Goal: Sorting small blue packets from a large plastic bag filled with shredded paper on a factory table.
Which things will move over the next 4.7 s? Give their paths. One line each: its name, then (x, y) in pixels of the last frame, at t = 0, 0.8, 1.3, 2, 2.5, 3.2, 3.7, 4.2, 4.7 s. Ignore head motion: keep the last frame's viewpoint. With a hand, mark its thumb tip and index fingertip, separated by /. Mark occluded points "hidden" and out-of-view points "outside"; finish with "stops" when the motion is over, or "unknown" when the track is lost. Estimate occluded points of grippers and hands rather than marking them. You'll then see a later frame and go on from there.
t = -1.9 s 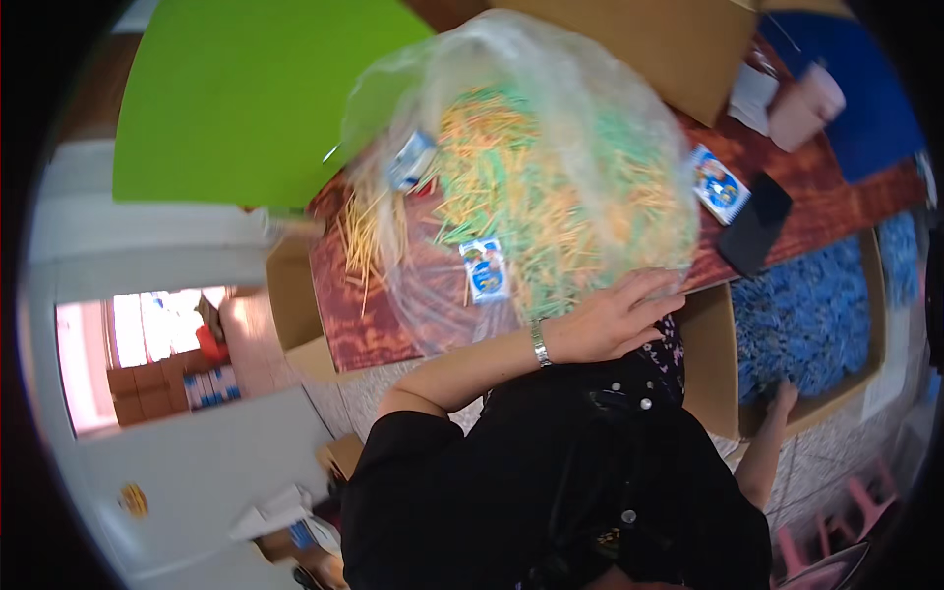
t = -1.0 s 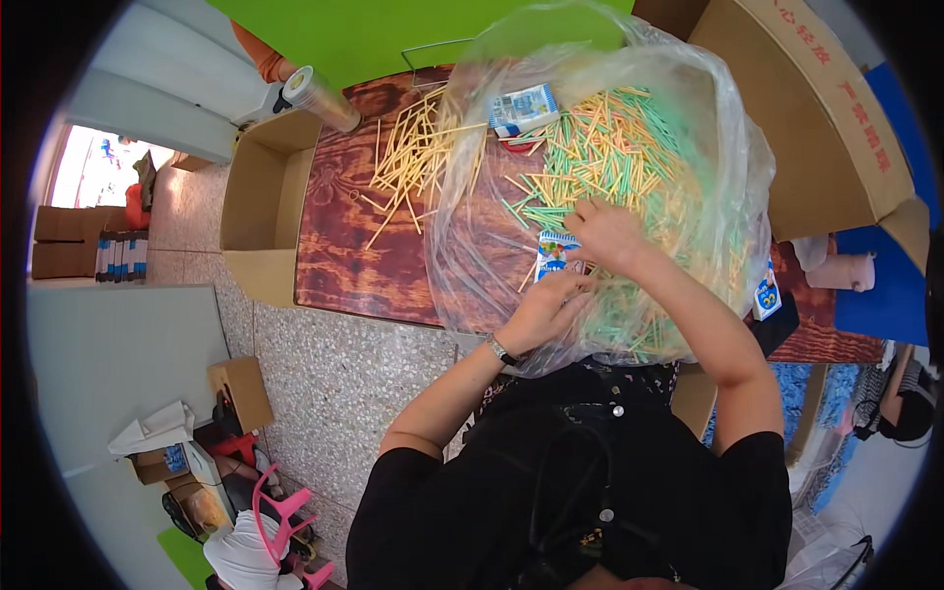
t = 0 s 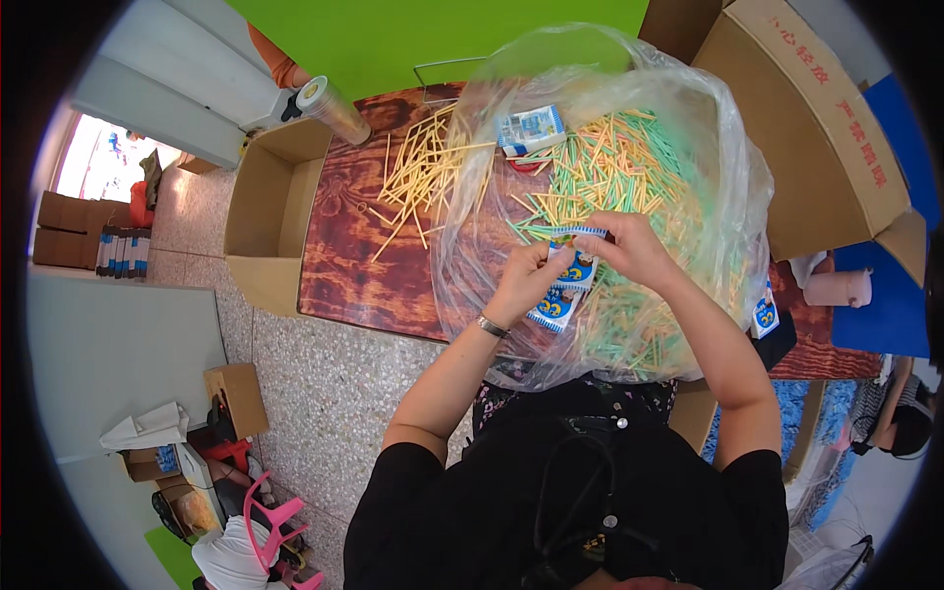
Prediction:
blue and white candy packet: (574, 257) (580, 253) (577, 258) (576, 249) (536, 240) (508, 231) (524, 229) (534, 220) (531, 228)
bunch of green candy sticks: hidden hidden hidden hidden (659, 186) (531, 207) (554, 207) stops
left hand: (568, 253)/(567, 266) (583, 264)/(579, 257) (579, 269)/(576, 260) (577, 263)/(575, 251) (550, 250)/(545, 241) (517, 244)/(506, 229) (535, 237)/(520, 220) (542, 237)/(526, 216) (539, 232)/(527, 215)
right hand: (582, 246)/(588, 241) (710, 142)/(708, 126) (693, 143)/(685, 126) (673, 142)/(673, 133) (657, 168)/(636, 159) (539, 197)/(540, 191) (562, 227)/(570, 206) (581, 204)/(582, 199) (588, 202)/(587, 194)

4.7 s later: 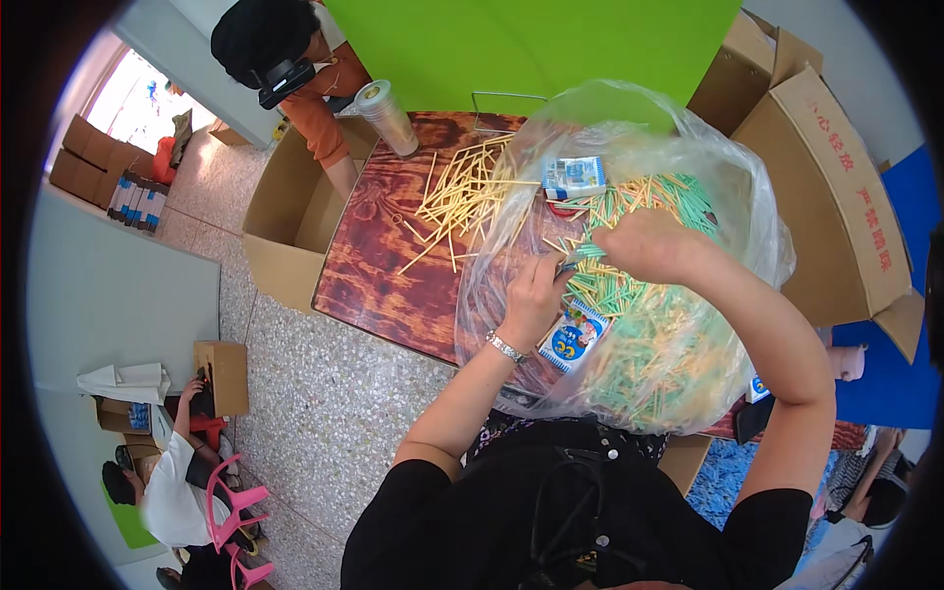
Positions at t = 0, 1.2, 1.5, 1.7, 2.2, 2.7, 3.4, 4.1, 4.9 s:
blue and white candy packet: (563, 270) (558, 262) (570, 264) (562, 263) (577, 241) (569, 196) stops
blue and white candy packet: (572, 335) (572, 335) (572, 335) (572, 335) (572, 335) (572, 334) (606, 306) (615, 267) (611, 272)
left hand: (569, 274)/(562, 257) (569, 267)/(555, 248) (567, 269)/(560, 249) (573, 269)/(567, 245) (573, 254)/(575, 244) (561, 198)/(554, 193) (586, 302)/(581, 298) (606, 283)/(585, 282) (596, 287)/(586, 283)
right hand: (622, 255)/(621, 247) (611, 260)/(619, 244) (615, 261)/(625, 246) (616, 258)/(609, 233) (601, 237)/(598, 229) (585, 322)/(598, 301) (603, 298)/(610, 291) (667, 213)/(662, 203) (699, 207)/(698, 202)

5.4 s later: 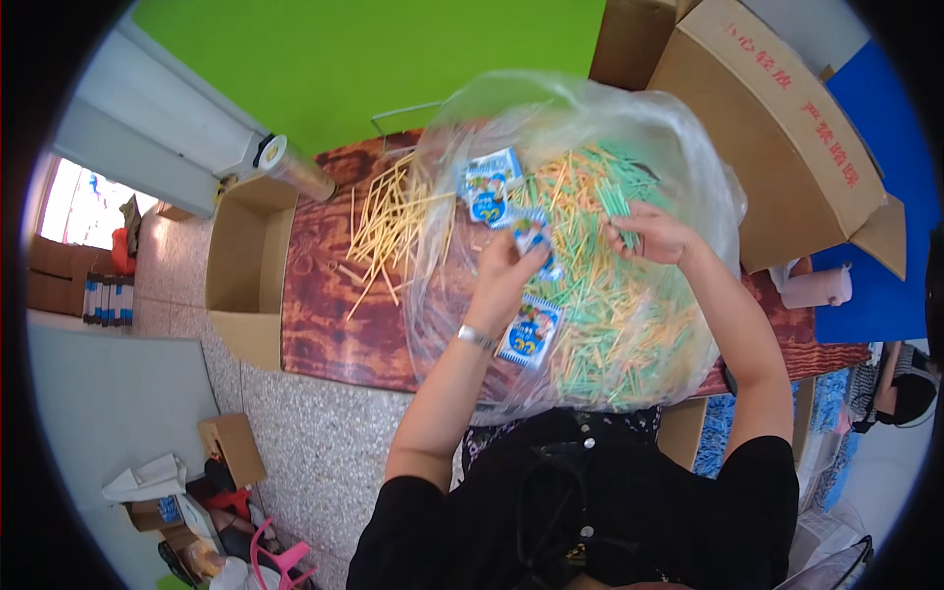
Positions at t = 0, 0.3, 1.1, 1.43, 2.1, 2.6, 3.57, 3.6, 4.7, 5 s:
blue and white candy packet: (534, 243) (502, 243) (470, 263) (471, 265) (486, 271) (500, 269) (487, 208) stops
blue and white candy packet: (529, 333) (529, 333) (529, 333) (529, 333) (529, 333) (529, 333) (529, 333) (529, 333) (548, 283) (546, 249)
bunch of green candy sticks: (618, 215) (569, 247) (508, 203) (514, 214) (512, 253) (514, 254) hidden hidden hidden hidden
left hand: (544, 249)/(541, 228) (517, 242)/(513, 228) (478, 272)/(468, 268) (490, 273)/(477, 262) (503, 271)/(491, 263) (510, 272)/(502, 256) (474, 243)/(470, 226) (483, 243)/(480, 225) (540, 286)/(542, 293) (555, 266)/(526, 274)
right hand: (615, 216)/(606, 221) (552, 251)/(554, 260) (521, 221)/(522, 207) (523, 246)/(517, 245) (528, 268)/(536, 248) (548, 262)/(544, 236) (505, 201)/(504, 194) (506, 196)/(505, 189) (554, 266)/(557, 261) (572, 224)/(567, 216)

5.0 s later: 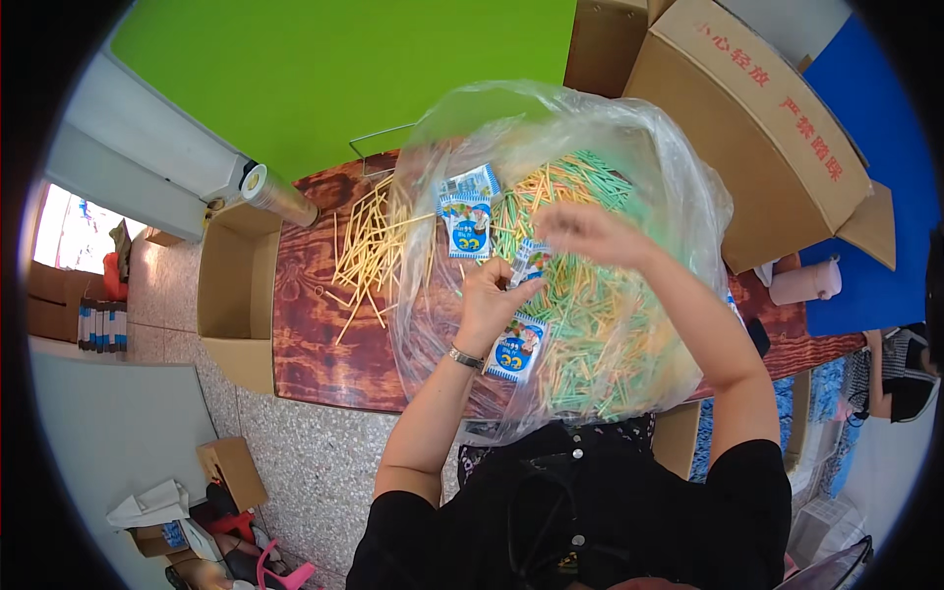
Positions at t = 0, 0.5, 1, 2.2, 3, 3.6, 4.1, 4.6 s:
blue and white candy packet: (528, 265) (535, 280) (534, 275) (558, 304) (538, 287) (534, 275) (502, 284) (476, 291)
bunch of green candy sticks: hidden hidden hidden (593, 223) (581, 270) (572, 294) (577, 229) (601, 230)
left hand: (538, 282)/(510, 290) (535, 296)/(521, 298) (534, 293)/(519, 295) (559, 322)/(560, 301) (545, 298)/(550, 289) (538, 282)/(543, 272) (515, 294)/(515, 283) (491, 302)/(490, 286)
right hand: (553, 239)/(548, 231) (628, 172)/(627, 169) (621, 159)/(617, 153) (595, 197)/(590, 209) (575, 255)/(566, 271) (568, 282)/(557, 294) (576, 237)/(594, 228) (591, 225)/(588, 220)

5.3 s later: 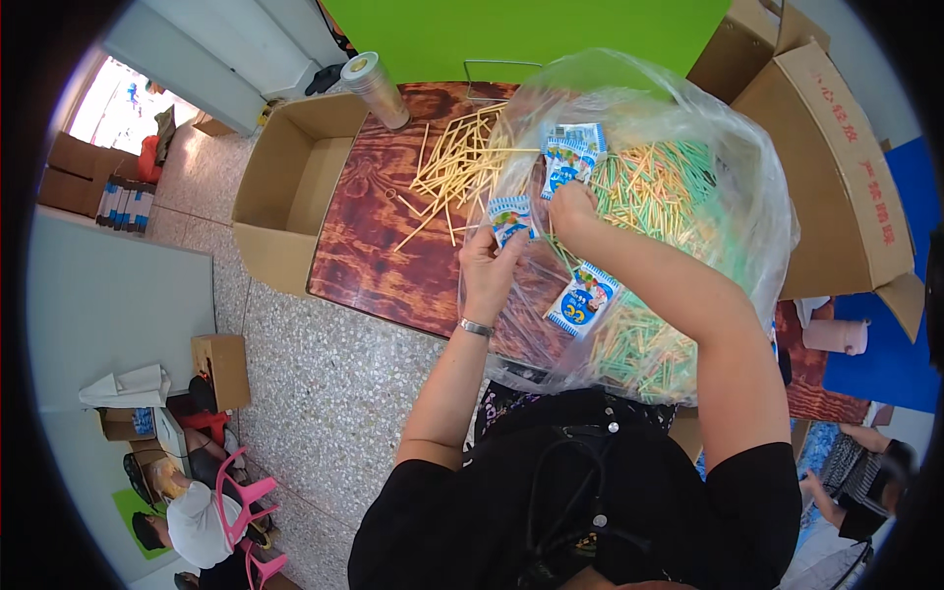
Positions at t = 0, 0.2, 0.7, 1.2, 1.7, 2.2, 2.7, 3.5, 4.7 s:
blue and white candy packet: (512, 223) (528, 224) (559, 228) (572, 240) (586, 211) (572, 166) (567, 182) stops
blue and white candy packet: (583, 301) (583, 301) (583, 301) (583, 301) (583, 301) (583, 301) (587, 292) (640, 226) (618, 230)
bunch of green candy sticks: (653, 215) (641, 214) (599, 211) (598, 223) hidden hidden hidden hidden hidden
left hand: (523, 232)/(520, 232) (541, 235)/(531, 228) (565, 236)/(549, 234) (560, 239)/(561, 229) (591, 233)/(585, 205) (567, 209)/(571, 190) (575, 237)/(576, 219) (620, 249)/(602, 247) (597, 252)/(590, 246)
right hand: (569, 221)/(576, 219) (578, 206)/(584, 202) (605, 232)/(618, 217) (621, 239)/(631, 217) (616, 206)/(598, 173) (588, 185)/(600, 182) (613, 280)/(613, 270) (639, 235)/(634, 222) (704, 171)/(705, 174)

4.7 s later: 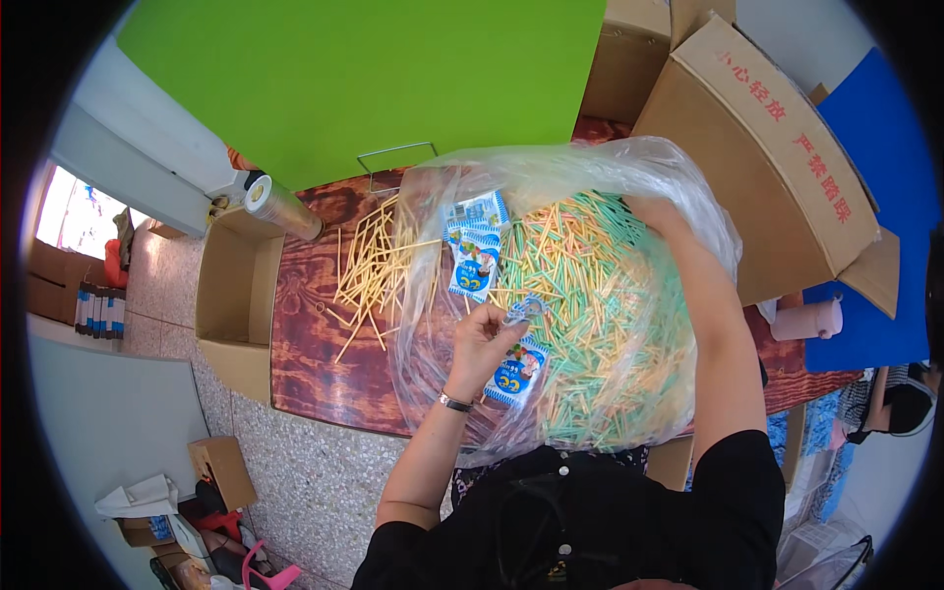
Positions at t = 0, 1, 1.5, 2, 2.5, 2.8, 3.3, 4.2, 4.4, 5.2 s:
blue and white candy packet: (524, 313) (470, 333) (448, 328) (467, 319) (467, 321) (467, 320) (479, 267) stops
blue and white candy packet: (515, 375) (515, 375) (515, 375) (515, 375) (515, 375) (515, 375) (515, 375) (531, 333) (529, 318) (524, 313)
bunch of green candy sticks: hidden (514, 320) (501, 314) (487, 307) (475, 317) (473, 317) hidden hidden hidden hidden
left hand: (520, 326)/(511, 323) (483, 330)/(479, 309) (461, 326)/(451, 320) (475, 324)/(463, 313) (493, 326)/(471, 297) (497, 319)/(480, 290) (483, 304)/(475, 280) (525, 339)/(526, 341) (533, 332)/(513, 336) (524, 331)/(512, 333)
right hand: (627, 198)/(631, 199) (509, 335)/(514, 341) (515, 304)/(514, 300) (504, 316)/(504, 298) (517, 298)/(490, 271) (492, 301)/(477, 292) (506, 250)/(506, 241) (533, 322)/(541, 313) (542, 312)/(540, 297) (623, 189)/(623, 185)

